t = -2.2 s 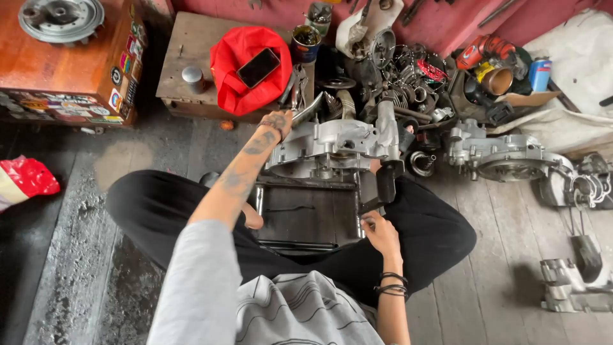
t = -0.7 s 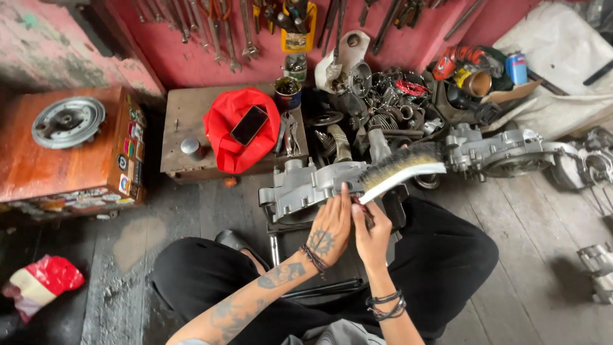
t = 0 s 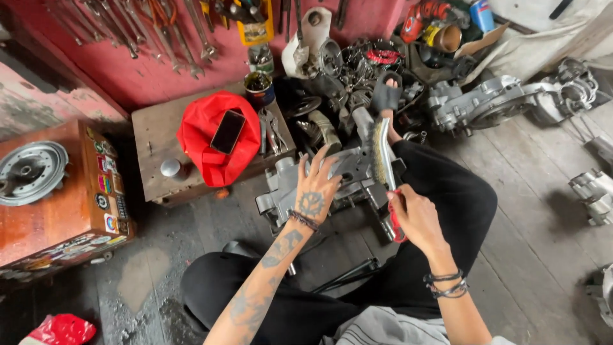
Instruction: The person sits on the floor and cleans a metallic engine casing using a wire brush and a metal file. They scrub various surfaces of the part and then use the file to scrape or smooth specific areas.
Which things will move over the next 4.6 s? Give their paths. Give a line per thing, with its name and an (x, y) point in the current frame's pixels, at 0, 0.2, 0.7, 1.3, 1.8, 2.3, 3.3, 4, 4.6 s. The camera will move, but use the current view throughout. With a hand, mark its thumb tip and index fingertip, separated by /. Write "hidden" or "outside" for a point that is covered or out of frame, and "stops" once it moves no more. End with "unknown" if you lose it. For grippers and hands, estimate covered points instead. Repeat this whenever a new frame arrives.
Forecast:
red-handled wire brush: (389, 179) (388, 179) (371, 151) (375, 167) (373, 148) (364, 139) (381, 195) (359, 162) (368, 173)
left hand: (338, 179)/(337, 174) (339, 183)/(337, 176) (346, 177)/(340, 174) (344, 178)/(340, 174) (343, 181)/(340, 179) (341, 182)/(340, 179) (338, 185)/(339, 179) (332, 185)/(320, 173) (335, 197)/(320, 172)
right hand: (388, 196)/(395, 199) (399, 200)/(403, 185) (377, 180)/(376, 169) (382, 190)/(381, 181) (379, 176)/(379, 164) (370, 167)/(371, 150) (392, 230)/(388, 217) (374, 195)/(367, 179) (382, 206)/(377, 193)

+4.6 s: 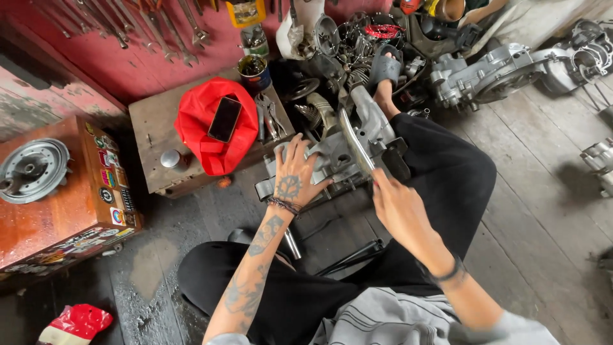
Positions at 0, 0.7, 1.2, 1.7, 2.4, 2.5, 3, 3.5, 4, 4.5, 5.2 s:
red-handled wire brush: (363, 156) (354, 164) (340, 145) (346, 134) (334, 136) (335, 136) (329, 134) (312, 141) (312, 139) (336, 135) (315, 182)
left hand: (331, 182)/(315, 157) (314, 160)/(302, 141) (312, 156)/(302, 146) (305, 158)/(305, 156) (299, 162)/(299, 161) (304, 160)/(304, 161) (302, 162)/(301, 159) (287, 168)/(284, 169) (283, 161)/(286, 163) (307, 162)/(306, 163) (291, 169)/(288, 177)
right hand: (379, 189)/(373, 176) (369, 196)/(361, 185) (357, 177)/(351, 168) (376, 125)/(375, 113) (356, 132)/(362, 115) (357, 129)/(365, 109) (346, 128)/(362, 106) (331, 137)/(340, 121) (326, 134)/(344, 119) (356, 124)/(372, 108) (335, 199)/(322, 194)

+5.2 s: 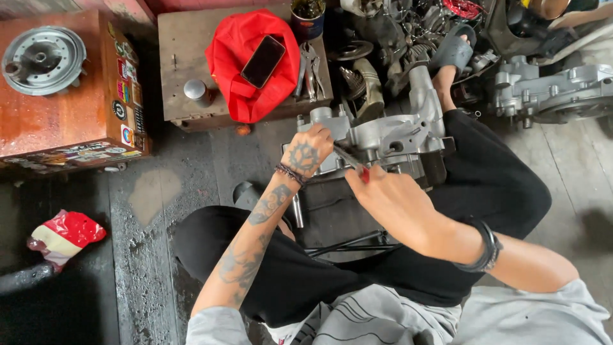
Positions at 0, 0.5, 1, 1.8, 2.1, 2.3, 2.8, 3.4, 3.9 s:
red-handled wire brush: (352, 162) (321, 152) (326, 148) (328, 137) (310, 148) (317, 141) (323, 128) (332, 127) (336, 138)
left hand: (326, 138)/(321, 147) (299, 139)/(300, 144) (294, 147)/(294, 154) (307, 159)/(296, 160) (278, 160)/(285, 161) (296, 162)/(288, 160) (307, 161)/(298, 157) (313, 162)/(306, 161) (311, 156)/(310, 154)
right hand: (376, 190)/(362, 180) (354, 160)/(330, 149) (345, 147)/(337, 133) (350, 119)/(357, 116) (329, 128)/(330, 127) (339, 128)/(344, 123) (346, 91)/(341, 102) (350, 110)/(350, 109) (355, 135)/(355, 118)

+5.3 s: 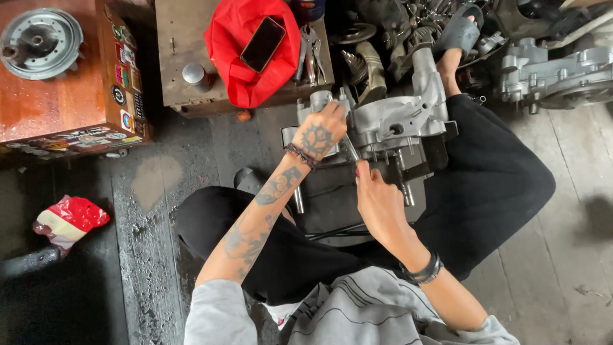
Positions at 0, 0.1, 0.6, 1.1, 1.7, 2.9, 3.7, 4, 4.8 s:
red-handled wire brush: (351, 151) (350, 142) (344, 139) (348, 141) (346, 136) (346, 135) (346, 136) (345, 137) (357, 157)
left hand: (337, 114)/(336, 122) (332, 106)/(334, 109) (329, 113)/(332, 109) (329, 112)/(335, 106) (330, 110)/(337, 104) (327, 110)/(332, 107) (335, 123)/(333, 100) (325, 120)/(335, 101) (332, 121)/(342, 111)
right hand: (361, 182)/(359, 170) (360, 170)/(360, 159) (355, 171)/(356, 161) (360, 167)/(362, 160) (355, 164)/(356, 154) (354, 161)/(357, 152) (354, 162)/(358, 154) (355, 162)/(359, 156) (382, 188)/(373, 172)

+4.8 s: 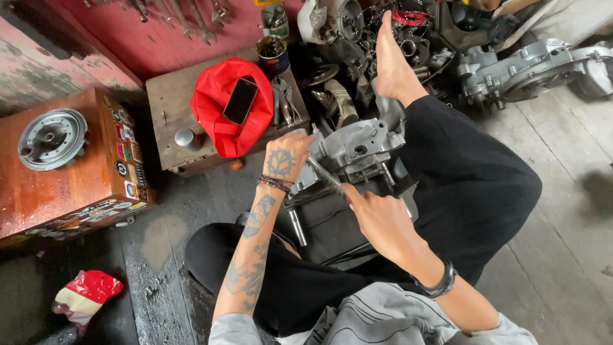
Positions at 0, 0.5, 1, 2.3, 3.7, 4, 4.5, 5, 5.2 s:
red-handled wire brush: (332, 181) (337, 173) (319, 165) (366, 116) (383, 114) (400, 157) (411, 132) (401, 123) (399, 122)
left hand: (307, 154)/(313, 144) (304, 144)/(304, 153) (289, 141)/(289, 141) (284, 140)/(283, 127) (283, 144)/(282, 132) (285, 144)/(283, 132) (286, 145)/(284, 132) (429, 205)/(425, 200) (431, 178)/(427, 200)
right hand: (356, 204)/(347, 191) (366, 193)/(352, 178) (338, 191)/(325, 178) (379, 151)/(375, 136) (391, 147)/(389, 134) (409, 190)/(407, 177) (427, 160)/(424, 147) (425, 149)/(424, 143) (425, 148)/(423, 143)

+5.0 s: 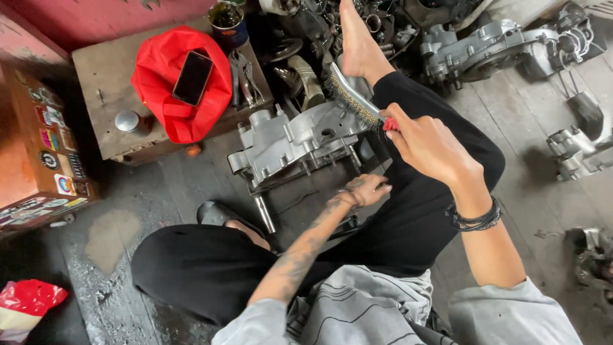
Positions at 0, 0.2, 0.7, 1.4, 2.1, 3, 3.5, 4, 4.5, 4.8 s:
red-handled wire brush: (367, 106) (365, 105) (362, 105) (356, 96) (369, 124) (359, 109) (366, 109) (363, 134) (354, 114) (356, 109)
left hand: (393, 188)/(389, 182) (395, 160)/(391, 180) (412, 146)/(395, 142) (415, 154)/(397, 135) (391, 166)/(385, 136) (376, 203)/(367, 177) (274, 153)/(272, 134) (310, 182)/(291, 123) (307, 180)/(294, 125) (303, 179)/(297, 127)
right hand: (391, 134)/(390, 127) (391, 133)/(389, 128) (390, 136)/(385, 127) (374, 127)/(376, 115) (395, 154)/(390, 144) (374, 144)/(370, 127) (379, 142)/(376, 125) (374, 171)/(367, 149) (367, 150)/(360, 130) (364, 149)/(360, 127)

